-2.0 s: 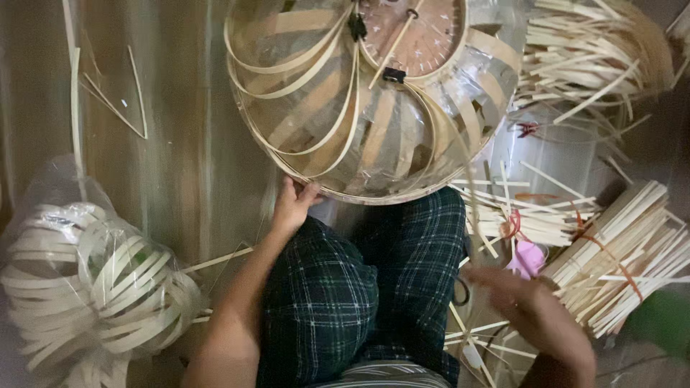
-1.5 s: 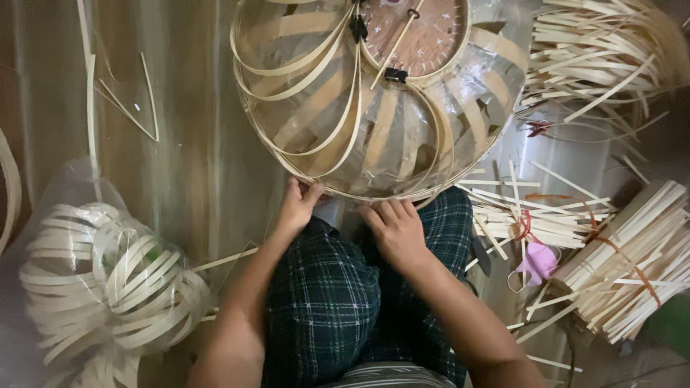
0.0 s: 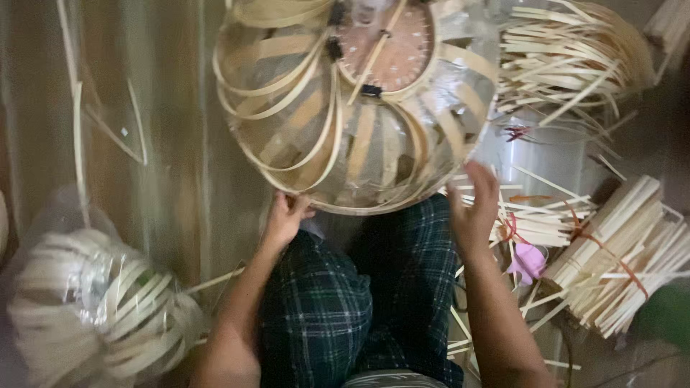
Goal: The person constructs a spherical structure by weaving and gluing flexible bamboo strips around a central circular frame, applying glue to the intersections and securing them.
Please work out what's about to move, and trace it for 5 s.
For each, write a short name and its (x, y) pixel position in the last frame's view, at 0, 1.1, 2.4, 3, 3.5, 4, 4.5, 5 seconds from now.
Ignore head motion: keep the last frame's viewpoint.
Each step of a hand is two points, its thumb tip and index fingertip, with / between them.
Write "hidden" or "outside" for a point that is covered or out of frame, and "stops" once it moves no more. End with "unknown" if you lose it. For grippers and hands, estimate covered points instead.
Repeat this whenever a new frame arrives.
round woven bamboo frame on mold: (358, 81) (344, 89) stops
thin bamboo strip: hidden (482, 211) (449, 259) (386, 236) (400, 288) (389, 277) (400, 253) (425, 172)
thin bamboo strip: hidden (487, 213) (451, 261) (389, 235) (403, 287) (402, 274) (479, 212) (428, 168)
left hand: (303, 198)/(295, 191) (278, 218)/(280, 214) (325, 253)/(329, 235) (354, 215)/(350, 212) (357, 219)/(356, 205) (352, 212)/(350, 209) (329, 196)/(330, 188) (299, 186)/(285, 161)
right hand: (450, 184)/(468, 166) (472, 223)/(483, 208) (405, 260)/(409, 240) (374, 230)/(366, 224) (367, 226)/(361, 224) (369, 226)/(364, 221) (471, 210)/(482, 197) (431, 183)/(428, 175)

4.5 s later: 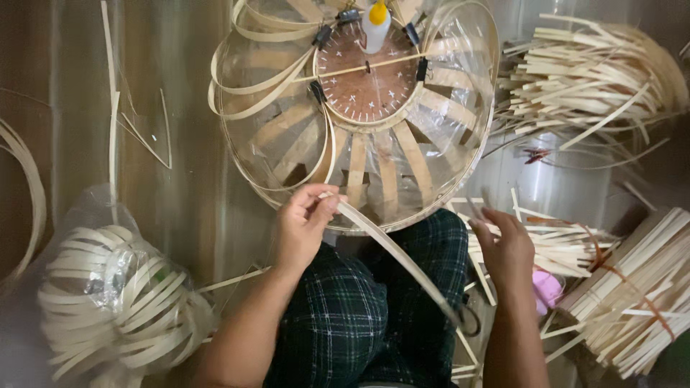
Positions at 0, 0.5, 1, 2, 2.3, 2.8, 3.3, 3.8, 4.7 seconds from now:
round woven bamboo frame on mold: (359, 102) (359, 102) (346, 95) (375, 106) stops
thin bamboo strip: (399, 255) (427, 179) (440, 124) (407, 191) (403, 187) (411, 207) (408, 205) (410, 213) (419, 220)
thin bamboo strip: (481, 221) (429, 175) (440, 119) (410, 191) (406, 187) (439, 191) (423, 207) (434, 187) (435, 197)
left hand: (333, 198)/(335, 191) (305, 187)/(294, 164) (274, 212)/(263, 193) (379, 184)/(380, 155) (381, 181)/(380, 148) (382, 182)/(380, 146) (381, 181)/(379, 147) (382, 180)/(378, 147) (380, 178)/(384, 144)
right hand: (473, 218)/(485, 206) (433, 190)/(430, 182) (436, 124)/(433, 112) (409, 201)/(409, 182) (405, 199)/(409, 182) (440, 206)/(443, 187) (425, 219)/(424, 202) (437, 195)/(432, 178) (416, 106)/(439, 69)

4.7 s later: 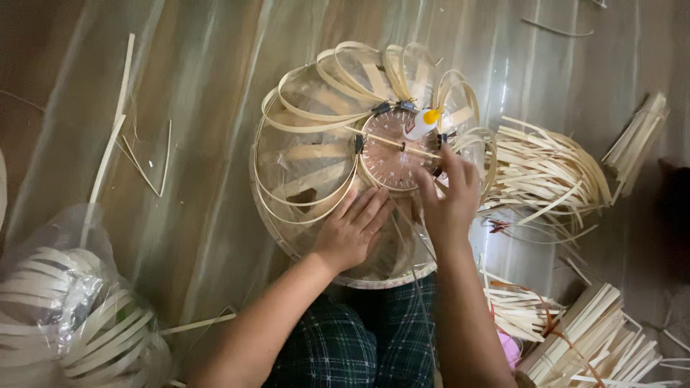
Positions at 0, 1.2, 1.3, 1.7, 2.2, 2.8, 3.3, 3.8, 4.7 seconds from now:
white glue bottle with yellow nozzle: (423, 125) (388, 215) (388, 214) (392, 213) (406, 220) (407, 214) (435, 141) (415, 117) (415, 117)
thin bamboo strip: (413, 269) hidden hidden hidden (423, 298) (422, 289) (417, 275) (417, 272) (412, 258)
thin bamboo strip: (428, 250) hidden hidden hidden hidden hidden (439, 255) (451, 261) (439, 251)
right hand: (420, 173)/(444, 150) (386, 221)/(406, 201) (387, 219)/(407, 201) (388, 217)/(408, 200) (400, 226)/(418, 209) (400, 219)/(419, 205) (417, 151)/(442, 134) (447, 144)/(478, 121) (442, 171)/(448, 186)

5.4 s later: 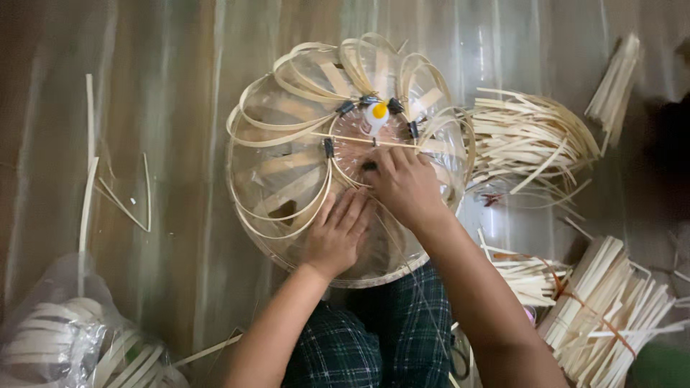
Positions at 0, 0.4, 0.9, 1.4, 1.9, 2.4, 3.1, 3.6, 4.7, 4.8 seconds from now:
round woven bamboo frame on mold: (350, 163) (350, 163) (350, 163) (350, 163) (350, 163) (350, 163) (356, 147) (358, 146) (361, 144) (362, 140)
black binder clip: (370, 166) (357, 168) (351, 166) (346, 163) stops
thin bamboo strip: (410, 269) (402, 260) (400, 255) (398, 253) (398, 262) (399, 278) (382, 246) (382, 244) (380, 244) (386, 240)
left hand: (366, 230)/(371, 200) (369, 229)/(371, 197) (368, 227)/(370, 197) (370, 225)/(381, 197) (374, 225)/(376, 209) (376, 223)/(380, 205) (287, 245)/(277, 236) (288, 244)/(281, 234) (293, 241)/(282, 234) (292, 239)/(280, 232)
right hand: (368, 174)/(376, 157) (360, 175)/(361, 163) (343, 172)/(352, 171) (375, 199)/(378, 179) (403, 284)/(418, 249) outside/(392, 367) (320, 267)/(306, 251) (314, 270)/(300, 250) (317, 265)/(319, 262) (317, 268)/(315, 260)

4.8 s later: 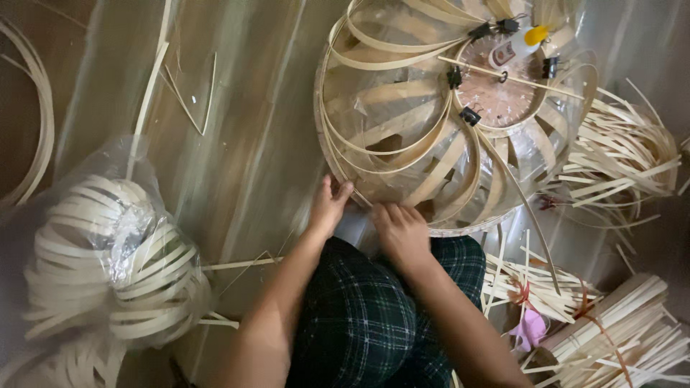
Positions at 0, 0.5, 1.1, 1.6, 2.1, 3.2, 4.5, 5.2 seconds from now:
round woven bamboo frame on mold: (453, 99) (448, 102) (448, 96) (450, 97) (451, 93) (410, 115) (440, 116) (440, 116)
thin bamboo strip: (447, 213) (440, 211) (442, 210) (442, 207) (440, 206) (358, 169) stops
thin bamboo strip: (525, 202) (498, 210) (484, 211) (462, 206) (459, 206) (359, 187) stops
thin bamboo strip: hidden hidden hidden hidden hidden hidden (471, 258) (443, 250)
thin bamboo strip: hidden hidden hidden hidden hidden hidden (475, 261) (470, 284)
left hand: (351, 183)/(337, 171) (356, 196)/(345, 180) (358, 203)/(347, 181) (357, 200)/(347, 180) (356, 200)/(347, 181) (269, 149)/(280, 148) (439, 256)/(445, 238) (429, 214)/(430, 215)
right hand: (378, 220)/(379, 211) (493, 309)/(487, 282) (409, 246)/(412, 241) (402, 224)/(400, 216) (401, 226)/(401, 221) (431, 270)/(434, 250) (462, 280)/(471, 272) (454, 263)/(436, 258)

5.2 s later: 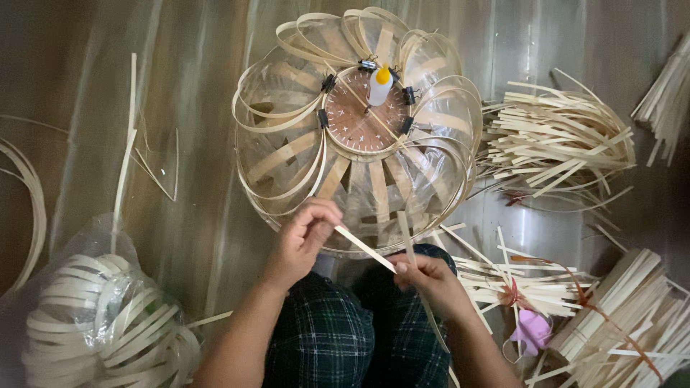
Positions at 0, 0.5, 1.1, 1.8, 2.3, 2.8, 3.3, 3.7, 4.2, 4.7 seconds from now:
white glue bottle with yellow nozzle: (379, 86) (379, 86) (379, 86) (379, 86) (379, 86) (379, 86) (379, 86) (399, 88) (398, 180) (379, 189)
thin bamboo strip: (372, 253) (388, 213) (388, 212) (387, 223) (395, 240) (396, 240) (398, 234) (406, 251) (402, 254) (413, 280)
thin bamboo strip: (418, 282) (409, 227) (393, 215) (410, 238) (402, 191) (383, 175) (382, 172) (412, 196) hidden hidden
left hand: (332, 222)/(335, 222) (354, 202)/(361, 183) (374, 213)/(368, 173) (377, 210)/(371, 174) (374, 211)/(371, 174) (374, 210)/(372, 172) (378, 210)/(374, 173) (380, 216)/(379, 178) (377, 212)/(373, 178) (380, 215)/(372, 184)
right hand: (397, 265)/(385, 264) (400, 232)/(400, 219) (386, 216)/(384, 199) (401, 266)/(410, 236) (407, 199)/(402, 183) (389, 188)/(384, 171) (390, 175)/(391, 158) (393, 106)/(413, 60) (383, 190)/(395, 161) (364, 195)/(380, 170)

